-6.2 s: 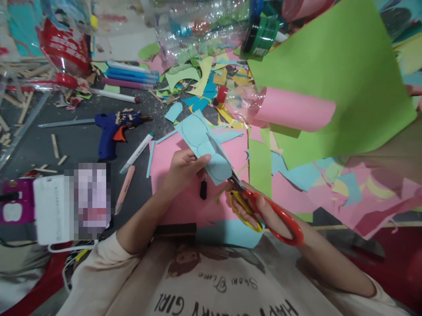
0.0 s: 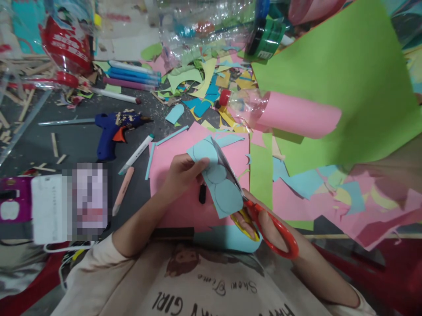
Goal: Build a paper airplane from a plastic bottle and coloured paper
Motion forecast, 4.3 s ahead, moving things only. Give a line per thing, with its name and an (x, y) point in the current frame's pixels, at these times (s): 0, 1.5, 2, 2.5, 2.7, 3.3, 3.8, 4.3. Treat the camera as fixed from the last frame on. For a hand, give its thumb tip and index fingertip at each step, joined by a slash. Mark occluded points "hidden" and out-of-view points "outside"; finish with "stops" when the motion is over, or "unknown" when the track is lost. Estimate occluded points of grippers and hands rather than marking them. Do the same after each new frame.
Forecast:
red and yellow scissors: (247, 200) hidden (253, 202) (260, 202) (260, 203) (255, 170) (282, 156) (253, 159)
light blue paper with three drawn circles: (215, 176) (213, 181) (208, 181) (205, 176) (206, 176) (214, 206) (225, 159) (212, 159)
left hand: (217, 158)/(205, 174) (214, 161)/(209, 172) (213, 161)/(204, 174) (216, 158)/(204, 171) (216, 158)/(203, 171) (229, 200)/(211, 204) (235, 187)/(224, 186) (222, 164)/(204, 178)

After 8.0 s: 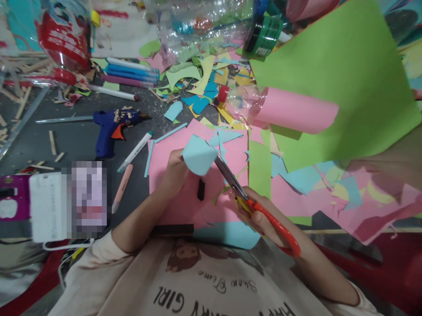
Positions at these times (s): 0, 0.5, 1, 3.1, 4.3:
light blue paper with three drawn circles: (200, 155) (195, 148) (202, 149) hidden (202, 145)
left hand: (205, 149)/(197, 167) (200, 142)/(196, 163) (203, 145)/(199, 168) unknown
right hand: (252, 213)/(227, 200) (256, 216)/(228, 198) (263, 213)/(227, 199) (253, 213)/(225, 203) (264, 206)/(227, 208)

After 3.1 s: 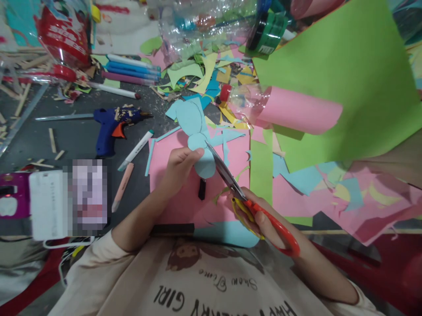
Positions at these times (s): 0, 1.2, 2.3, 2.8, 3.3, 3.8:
light blue paper with three drawn circles: hidden (204, 144) (207, 155) (206, 153) stops
right hand: (255, 214)/(226, 203) (266, 207)/(228, 208) (261, 205)/(234, 214) (258, 208)/(231, 212) unknown

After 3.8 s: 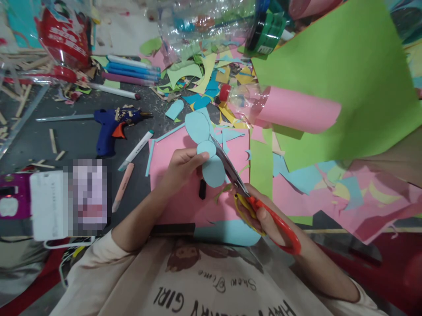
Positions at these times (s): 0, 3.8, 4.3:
light blue paper with three drawn circles: (206, 149) (222, 162) (222, 160)
left hand: (213, 151)/(203, 171) (216, 157)/(206, 177) (216, 161)/(210, 177)

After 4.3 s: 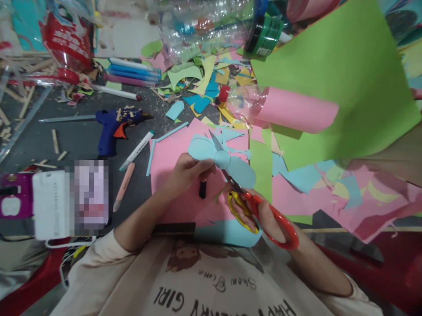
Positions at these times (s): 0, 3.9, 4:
red and yellow scissors: (241, 194) (254, 198) hidden
light blue paper with three drawn circles: (222, 160) (197, 177) (197, 177)
right hand: (268, 204)/(239, 209) (265, 212)/(237, 206) unknown

